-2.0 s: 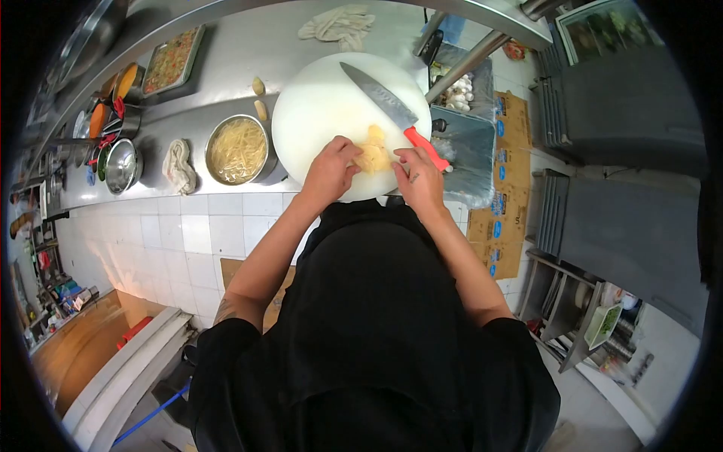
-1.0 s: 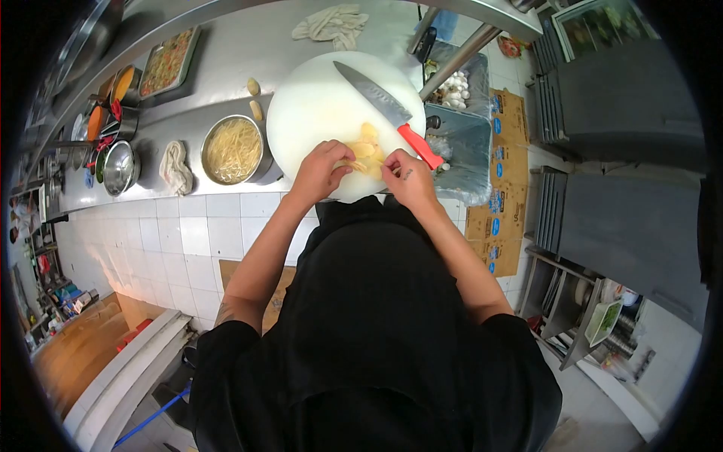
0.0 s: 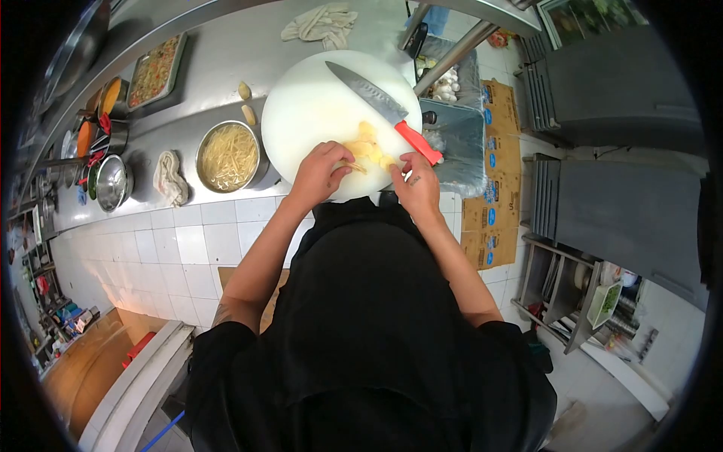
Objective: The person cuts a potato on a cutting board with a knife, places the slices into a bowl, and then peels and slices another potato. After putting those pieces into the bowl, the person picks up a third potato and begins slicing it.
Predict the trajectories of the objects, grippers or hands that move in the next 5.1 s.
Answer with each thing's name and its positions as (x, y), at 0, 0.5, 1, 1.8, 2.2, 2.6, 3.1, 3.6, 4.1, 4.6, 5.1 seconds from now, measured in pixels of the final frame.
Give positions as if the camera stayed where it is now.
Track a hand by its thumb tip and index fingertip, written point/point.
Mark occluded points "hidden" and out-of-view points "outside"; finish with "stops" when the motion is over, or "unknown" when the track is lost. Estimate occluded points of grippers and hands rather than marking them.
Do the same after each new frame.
left hand: (347, 170)/(347, 160) (347, 170)/(347, 161) (347, 170)/(347, 161) (345, 173)/(345, 165) (345, 172)/(343, 163) (347, 163)/(347, 150) (354, 160)/(358, 135) (352, 161)/(353, 143) (350, 164)/(352, 147) stops
right hand: (394, 168)/(402, 161) (390, 172)/(399, 161) (386, 163)/(394, 157) (366, 155)/(368, 144) (374, 152)/(380, 145) (364, 149)/(364, 145) (381, 152)/(386, 148) (376, 162)/(384, 147) (391, 155)/(392, 143) (406, 165)/(400, 147) (389, 151)/(396, 144)

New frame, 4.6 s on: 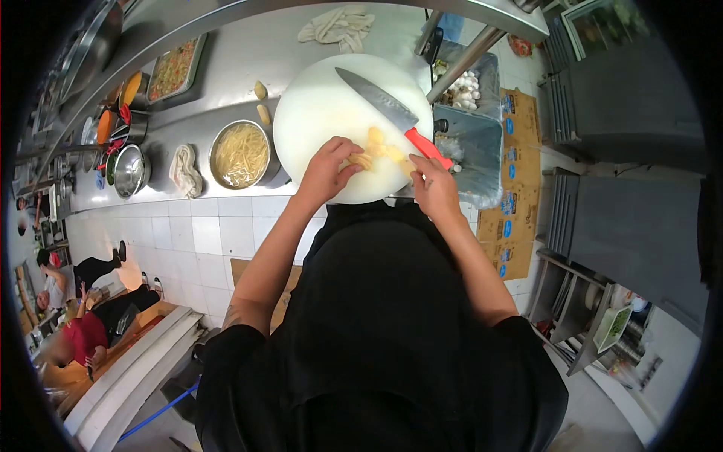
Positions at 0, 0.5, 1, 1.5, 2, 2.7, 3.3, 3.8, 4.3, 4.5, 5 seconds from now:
right hand: (414, 173)/(409, 154) (398, 158)/(407, 151) (402, 156)/(410, 145) (397, 161)/(402, 148) (390, 159)/(389, 146) (380, 159)/(385, 152) (388, 145)/(387, 143) (378, 131)/(385, 125) (383, 135)/(374, 137) (383, 141)/(372, 141) (383, 148)/(374, 141)

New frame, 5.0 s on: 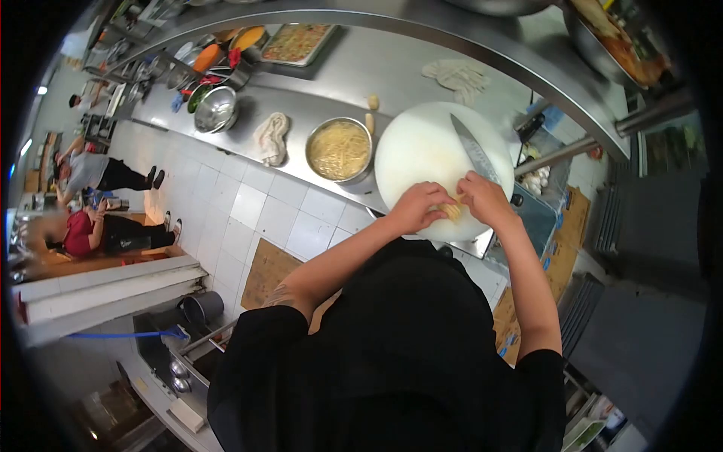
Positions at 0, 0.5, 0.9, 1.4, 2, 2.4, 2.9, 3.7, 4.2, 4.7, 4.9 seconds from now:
chef's knife with red handle: (483, 169) (483, 169) (483, 169) (483, 169) (483, 169) (483, 169) (483, 169) (483, 169) (483, 169) (485, 177) (493, 190)
left hand: (444, 217)/(452, 204) (445, 218)/(453, 205) (445, 216)/(456, 203) (444, 216)/(455, 195) (450, 223)/(456, 197) (456, 225)/(457, 197) (455, 220)/(455, 195) (439, 221)/(448, 195) (445, 217)/(452, 195) (452, 237)/(463, 201) (453, 240)/(463, 201)
right hand: (466, 200)/(461, 191) (464, 200)/(466, 196) (461, 200)/(460, 199) (464, 199)/(462, 192) (460, 197)/(458, 192) (458, 194)/(459, 191) (461, 201)/(461, 198) (462, 210)/(465, 203) (468, 207)/(470, 198) (488, 211)/(495, 195) (495, 219)/(502, 207)

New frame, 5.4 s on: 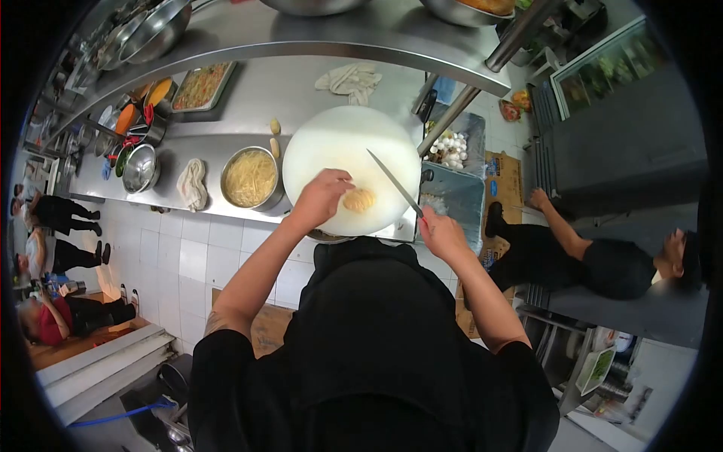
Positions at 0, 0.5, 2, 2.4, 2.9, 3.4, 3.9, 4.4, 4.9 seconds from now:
chef's knife with red handle: (409, 199) (394, 211) (384, 206) (386, 209) (383, 205) (387, 210) (386, 208) stops
left hand: (340, 193)/(352, 183) (353, 207)/(365, 201) stops
right hand: (420, 222)/(427, 219) (416, 230)/(421, 228) (401, 230)/(407, 226) (401, 232)/(407, 226) (398, 230)/(404, 225) (402, 232)/(407, 228) (397, 231)/(403, 225) (398, 231)/(405, 228) (395, 228)/(401, 224)

